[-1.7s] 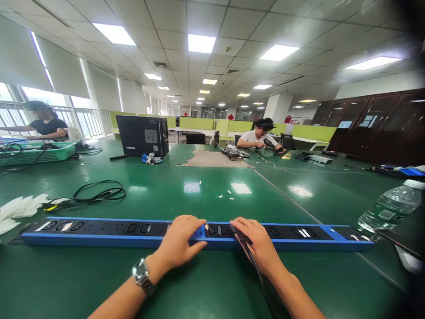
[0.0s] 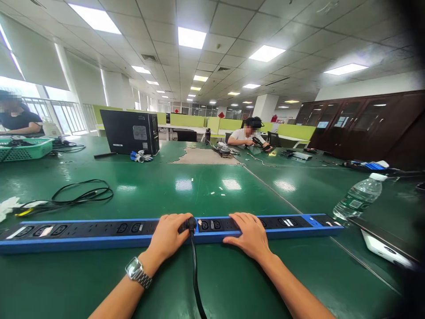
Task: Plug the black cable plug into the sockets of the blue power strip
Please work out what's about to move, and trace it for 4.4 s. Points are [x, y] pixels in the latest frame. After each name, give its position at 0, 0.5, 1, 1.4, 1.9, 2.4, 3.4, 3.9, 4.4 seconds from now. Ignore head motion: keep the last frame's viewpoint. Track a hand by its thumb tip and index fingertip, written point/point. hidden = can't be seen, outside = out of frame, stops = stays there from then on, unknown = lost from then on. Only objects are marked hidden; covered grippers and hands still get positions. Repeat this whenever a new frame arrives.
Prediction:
black cable plug: [191, 223] [188, 224] [187, 223] [232, 213] [229, 222] [233, 217] [187, 222] [208, 208] [230, 219]
left hand: [189, 228]/[194, 219] [185, 229]/[191, 219] [184, 237]/[181, 206] [181, 240]/[178, 212] [192, 233]/[191, 213] [223, 218]/[232, 208] [190, 226]/[191, 215] [182, 237]/[180, 211] [182, 237]/[181, 215]
right hand: [223, 238]/[229, 216] [219, 233]/[225, 214] [198, 232]/[202, 214] [221, 211]/[222, 205] [222, 228]/[227, 209] [226, 228]/[232, 213] [223, 230]/[231, 213] [199, 211]/[201, 203] [224, 220]/[223, 213]

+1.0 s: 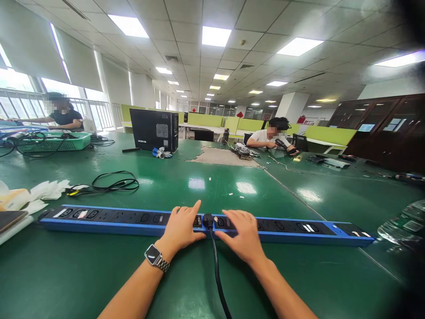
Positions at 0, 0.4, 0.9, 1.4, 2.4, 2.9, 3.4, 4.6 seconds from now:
black cable plug: [208, 220] [255, 216] [250, 225] [256, 220] [208, 219] [230, 208] [252, 222] [166, 211]
left hand: [204, 233]/[202, 203] [201, 235]/[199, 208] [213, 230]/[212, 211] [246, 220]/[256, 211] [210, 224]/[212, 213] [202, 233]/[200, 208] [203, 232]/[202, 212] [174, 212]/[175, 202]
right hand: [219, 230]/[223, 213] [244, 213]/[245, 206] [243, 230]/[248, 212] [246, 231]/[253, 217] [243, 233]/[252, 216] [222, 210]/[223, 202] [246, 222]/[245, 215] [239, 234]/[248, 216]

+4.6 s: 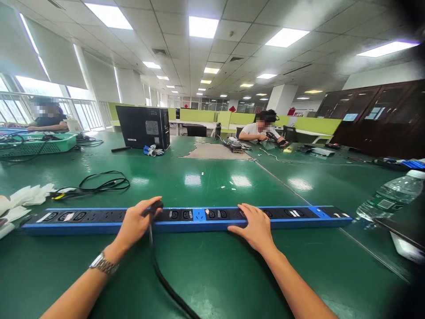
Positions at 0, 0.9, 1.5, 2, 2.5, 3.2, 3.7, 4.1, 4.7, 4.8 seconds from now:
black cable plug: [155, 208] [156, 215] [204, 212] [202, 211] [202, 216] [158, 214] [170, 202] [201, 210] [200, 214] [202, 215]
left hand: [163, 208]/[164, 198] [158, 222]/[157, 197] [162, 225]/[159, 201] [164, 225]/[161, 202] [198, 217]/[205, 207] [162, 216]/[166, 205] [161, 224]/[160, 196] [163, 225]/[161, 197] [198, 220]/[203, 207] [200, 214]/[207, 206]
right hand: [229, 225]/[237, 207] [157, 221]/[156, 210] [201, 211]/[201, 204] [198, 215]/[198, 209] [201, 226]/[204, 202] [197, 224]/[201, 206] [169, 206]/[168, 197] [197, 214]/[197, 207] [202, 227]/[208, 201] [203, 227]/[207, 203]

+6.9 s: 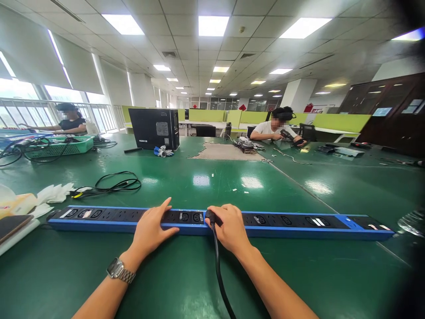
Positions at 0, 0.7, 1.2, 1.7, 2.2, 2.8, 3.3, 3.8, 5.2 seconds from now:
black cable plug: [212, 216] [187, 199] [171, 217] [183, 207] [256, 217] [254, 223] [257, 203] [209, 215] [253, 219]
left hand: [176, 226]/[171, 199] [188, 207]/[190, 194] [173, 219]/[177, 209] [170, 225]/[170, 210] [163, 214]/[149, 234] [254, 226]/[238, 211] [258, 205]/[248, 199] [217, 220]/[212, 217] [217, 232]/[210, 212]
right hand: [208, 218]/[207, 213] [209, 233]/[217, 207] [204, 230]/[211, 209] [178, 206]/[182, 199] [249, 218]/[249, 212] [246, 230]/[254, 212] [247, 229]/[254, 213] [245, 229]/[254, 212] [248, 217]/[247, 213]

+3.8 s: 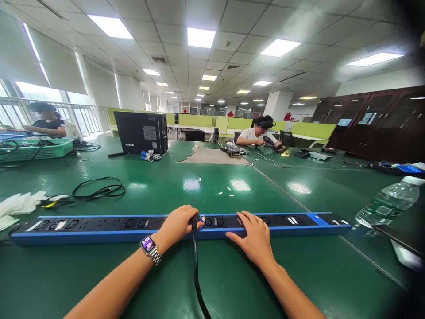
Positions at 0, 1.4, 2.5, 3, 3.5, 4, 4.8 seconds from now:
black cable plug: [195, 219] [236, 220] [194, 208] [196, 220] [199, 222] [241, 218] [238, 222]
left hand: [202, 223]/[197, 221] [202, 235]/[195, 215] [204, 205]/[191, 206] [202, 229]/[192, 220] [196, 232]/[185, 226] [197, 240]/[186, 225] [243, 224]/[229, 218]
right hand: [229, 231]/[237, 214] [230, 219]/[231, 215] [230, 234]/[238, 213] [230, 233]/[238, 214] [191, 220]/[194, 215] [235, 215]/[234, 213] [230, 234]/[237, 213]

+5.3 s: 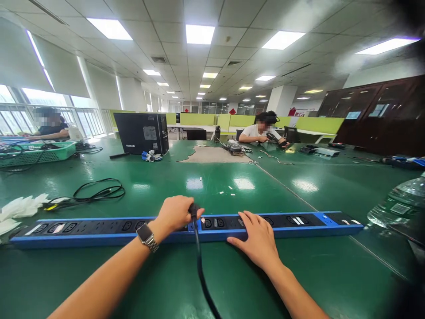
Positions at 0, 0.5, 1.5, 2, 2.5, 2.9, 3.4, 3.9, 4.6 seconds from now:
black cable plug: [193, 210] [195, 218] [238, 221] [239, 224] [192, 208] [191, 222] [194, 224] [241, 219] [240, 218]
left hand: [203, 208]/[190, 210] [202, 225]/[191, 220] [194, 240]/[183, 224] [237, 231]/[229, 220] [202, 209]/[199, 206] [198, 225]/[195, 221] [193, 229]/[193, 213] [196, 235]/[194, 214] [217, 221]/[218, 214]
right hand: [230, 235]/[238, 214] [215, 235]/[220, 213] [229, 220]/[231, 216] [232, 237]/[239, 214] [232, 235]/[239, 214] [232, 235]/[239, 215] [190, 232]/[190, 217] [237, 220]/[237, 212] [234, 220]/[232, 214]

